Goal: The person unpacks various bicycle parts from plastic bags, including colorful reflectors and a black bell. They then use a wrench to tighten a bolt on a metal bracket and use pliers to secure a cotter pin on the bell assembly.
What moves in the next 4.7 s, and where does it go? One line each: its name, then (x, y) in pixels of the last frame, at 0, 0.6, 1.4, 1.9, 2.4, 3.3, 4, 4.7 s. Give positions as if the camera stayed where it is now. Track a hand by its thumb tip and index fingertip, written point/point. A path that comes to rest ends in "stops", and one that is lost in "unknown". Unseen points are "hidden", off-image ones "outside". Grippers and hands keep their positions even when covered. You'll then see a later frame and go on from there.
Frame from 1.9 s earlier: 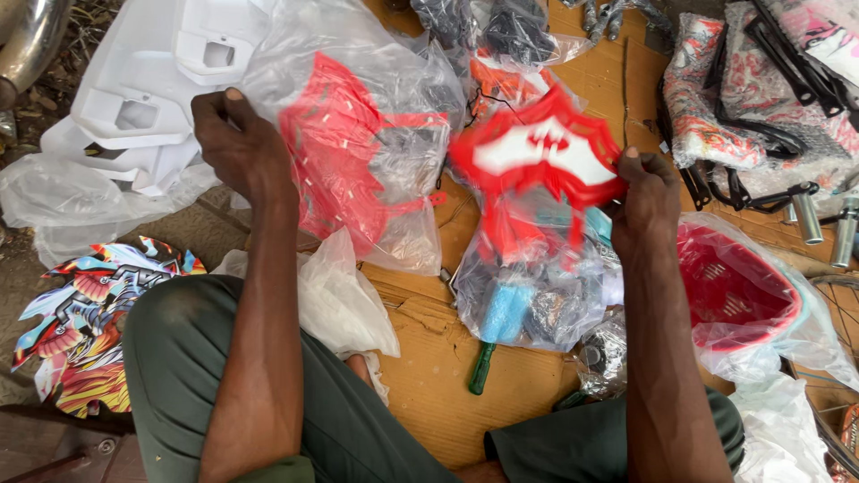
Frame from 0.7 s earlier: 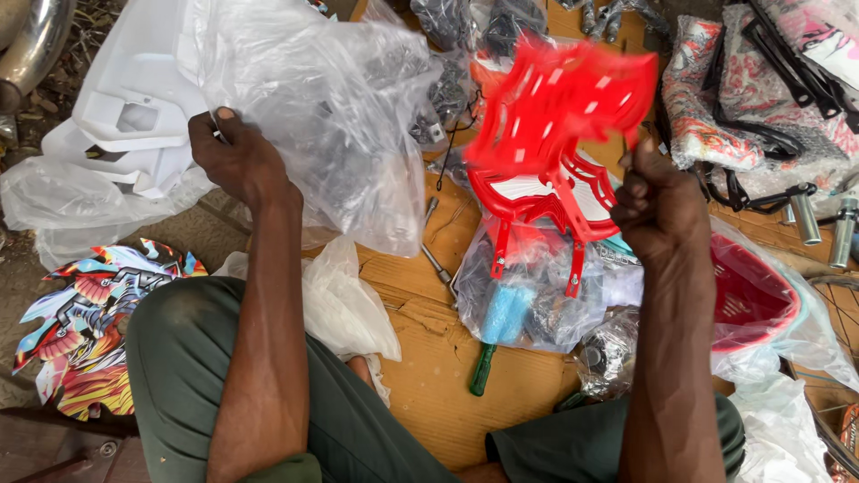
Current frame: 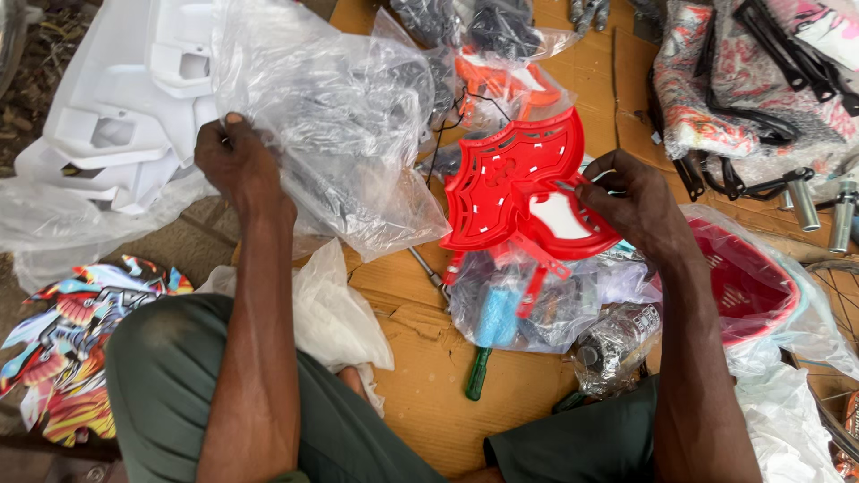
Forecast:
red bat-shaped plastic guard: (556, 215) (556, 215) (556, 215) (518, 121) (539, 131) (640, 67) (616, 74) (616, 74)
red bat-shaped plastic guard: (513, 172) (721, 68) (543, 173) (543, 173) (529, 158) (627, 81) (611, 91) (611, 91)
large clear plastic bag: (336, 127) (343, 131) (350, 126) (349, 120) (357, 123) (391, 104) (386, 101) (331, 65)
pair of orange bat-shaped guards: (503, 78) (503, 78) (503, 78) (503, 78) (503, 78) (503, 78) (546, 65) (408, 205)
clear plastic bag: (513, 83) (513, 83) (513, 83) (513, 83) (513, 83) (513, 83) (536, 72) (407, 205)
left hand: (232, 114)/(252, 127) (244, 114)/(260, 129) (260, 120)/(274, 139) (260, 118)/(275, 136) (270, 121)/(284, 138) (297, 111)/(280, 120) (311, 126)/(298, 104) (375, 109)/(366, 95)
right hand: (582, 194)/(590, 185) (783, 136)/(772, 138) (530, 100)/(568, 80) (618, 129)/(622, 129) (579, 172)/(576, 174) (629, 115)/(629, 115) (544, 84)/(544, 86) (482, 142)/(479, 130)

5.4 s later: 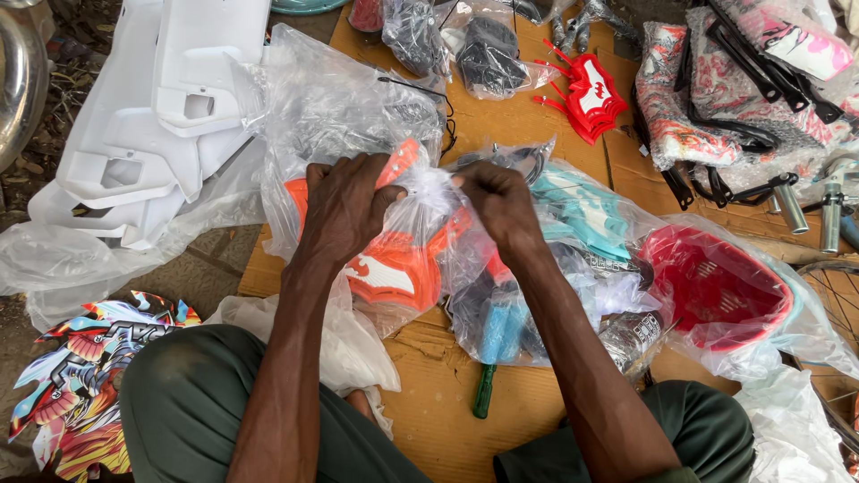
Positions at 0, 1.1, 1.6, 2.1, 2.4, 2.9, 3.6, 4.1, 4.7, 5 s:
pair of orange bat-shaped guards: (383, 255) (366, 253) (364, 252) (371, 234) (370, 246) (358, 231) (400, 231) (404, 217) (616, 93) (586, 132)
clear plastic bag: (383, 235) (372, 237) (368, 219) (384, 186) (378, 193) (370, 170) (395, 181) (406, 173) (358, 170) (370, 177)
left hand: (402, 189)/(386, 164) (373, 193)/(384, 128) (360, 153)/(359, 150) (325, 135)/(319, 139) (371, 153)/(356, 149) (291, 153)/(298, 136) (333, 140)/(337, 92) (321, 158)/(293, 72) (287, 157)/(274, 144) (378, 149)/(342, 90)
right hand: (454, 182)/(451, 182) (421, 190)/(429, 179) (416, 170)/(436, 171) (470, 188)/(485, 177) (381, 195)/(413, 157) (400, 262)/(398, 262) (425, 211)/(420, 188) (390, 178)/(394, 175) (639, 75)/(624, 64) (632, 89)/(610, 80)

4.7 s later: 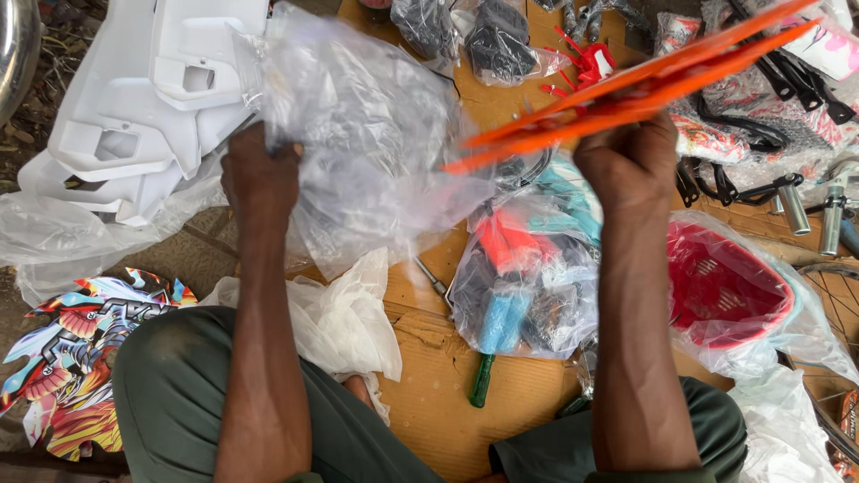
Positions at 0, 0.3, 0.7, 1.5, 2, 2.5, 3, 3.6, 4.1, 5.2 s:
large clear plastic bag: (336, 87) (336, 87) (336, 87) (336, 87) (336, 87) (336, 87) (379, 77) (314, 82) (330, 81) (299, 81)
pair of orange bat-shaped guards: (638, 87) (605, 125) (398, 102) (624, 72) (589, 57) stops
clear plastic bag: (369, 154) (385, 160) (391, 214) (392, 176) (405, 173) (401, 183) (385, 169) (344, 222) (337, 225) (309, 213)
pair of turquoise bat-shaped guards: (570, 195) (570, 195) (570, 195) (570, 195) (570, 195) (570, 195) (570, 195) (570, 195) (675, 189) (433, 218)
clear plastic bag: (570, 195) (570, 195) (570, 195) (570, 195) (570, 195) (570, 195) (570, 195) (570, 195) (684, 163) (426, 180)
bagged black and white training wheels: (499, 43) (499, 43) (499, 43) (499, 43) (499, 43) (515, 48) (526, 25) (462, 146) (429, 240) (429, 240)
left hand: (300, 138)/(288, 124) (396, 133)/(363, 70) (367, 106)/(362, 86) (409, 182)/(374, 111) (384, 169)/(358, 109) (381, 175)/(358, 131) (282, 119)/(284, 102) (354, 160)/(321, 132) (330, 155)/(300, 132) (396, 99)/(396, 113)
right hand: (660, 71)/(646, 60) (651, 85)/(630, 75) (575, 76)/(565, 80) (644, 100)/(642, 85) (614, 119)/(614, 123) (515, 87)/(514, 91) outside (534, 233)/(535, 198) (747, 148)/(722, 147) (424, 141)/(439, 105)

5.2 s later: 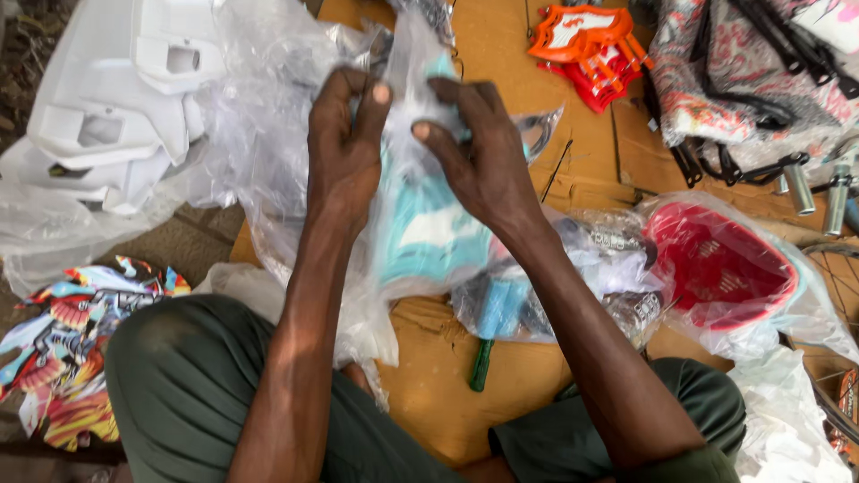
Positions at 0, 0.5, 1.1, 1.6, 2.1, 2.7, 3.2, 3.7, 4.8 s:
pair of turquoise bat-shaped guards: (429, 215) (439, 160) (410, 113) (421, 136) (428, 142) (409, 135) (403, 115) (434, 139) (455, 122)
clear plastic bag: (423, 174) (419, 133) (403, 99) (419, 117) (428, 147) (400, 150) (396, 128) (413, 150) (451, 151)
left hand: (390, 88)/(389, 102) (415, 111)/(417, 110) (427, 131)/(420, 135) (407, 151)/(391, 165) (380, 151)/(372, 172) (315, 130)/(316, 143) (371, 144)/(351, 176) (312, 137)/(324, 148) (392, 175)/(396, 157)
right hand: (420, 133)/(435, 94) (409, 93)/(411, 76) (441, 79)/(448, 98) (470, 67)/(474, 85) (401, 178)/(410, 170) (431, 165)/(452, 171) (396, 187)/(413, 163) (450, 198)/(483, 196) (515, 123)/(525, 102)

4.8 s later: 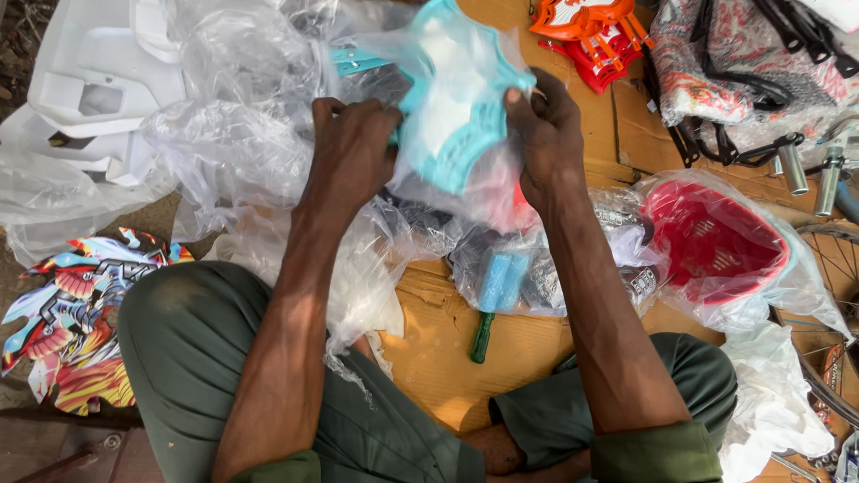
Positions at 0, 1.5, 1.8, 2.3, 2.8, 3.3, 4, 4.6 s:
pair of turquoise bat-shaped guards: (454, 91) (366, 81) outside outside outside (438, 26) outside outside
clear plastic bag: (450, 121) (538, 109) (417, 117) (325, 331) (339, 314) (373, 273) stops
left hand: (392, 145)/(396, 127) (315, 83)/(324, 72) (205, 34)/(224, 23) (267, 24)/(292, 30) (328, 60)/(351, 63) (402, 88)/(423, 90) (379, 106)/(384, 119) (355, 135)/(288, 107)
right hand: (513, 94)/(524, 76) (558, 144)/(570, 129) (494, 161)/(478, 139) (284, 302)/(256, 280) (309, 308)/(293, 301) (502, 134)/(483, 130) (693, 19)/(669, 27) (542, 38)/(538, 35)

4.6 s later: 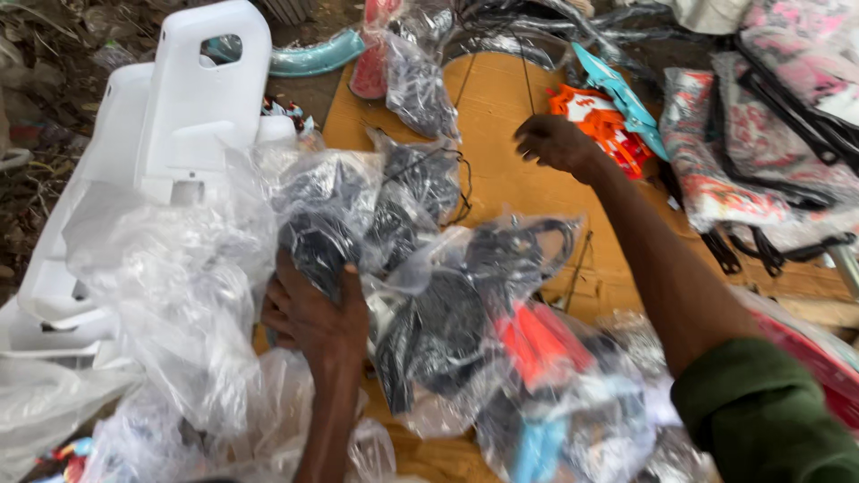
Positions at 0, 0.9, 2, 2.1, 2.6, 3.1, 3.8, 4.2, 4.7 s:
bagged black and white training wheels: (432, 335) (432, 335) (432, 335) (432, 335) (432, 335) (432, 335) (427, 327) (484, 342) (427, 309)
bagged black training wheels: (420, 94) (424, 101) (409, 113) stops
black wire mudguard stays: (429, 168) (429, 168) (374, 214) (356, 231) (354, 204) (325, 223) (314, 221) stops
red basket in clear plastic bag: (805, 369) (805, 369) (805, 369) (805, 369) (805, 369) (805, 369) (805, 369) (805, 369) (842, 358)
left hand: (350, 275)/(281, 258) (357, 278)/(299, 258) (344, 276)/(266, 268) (327, 279)/(245, 269) (269, 248)/(264, 263) (261, 280)/(242, 252) (391, 271)/(389, 244) (461, 310)/(453, 310) (390, 279)/(382, 292)
right hand: (527, 141)/(522, 136) (452, 94)/(452, 86) (445, 305)/(399, 266) (418, 345)/(363, 296) (411, 346)/(392, 321) (573, 372)/(582, 324) (505, 342)/(481, 326) (558, 247)/(584, 218) outside

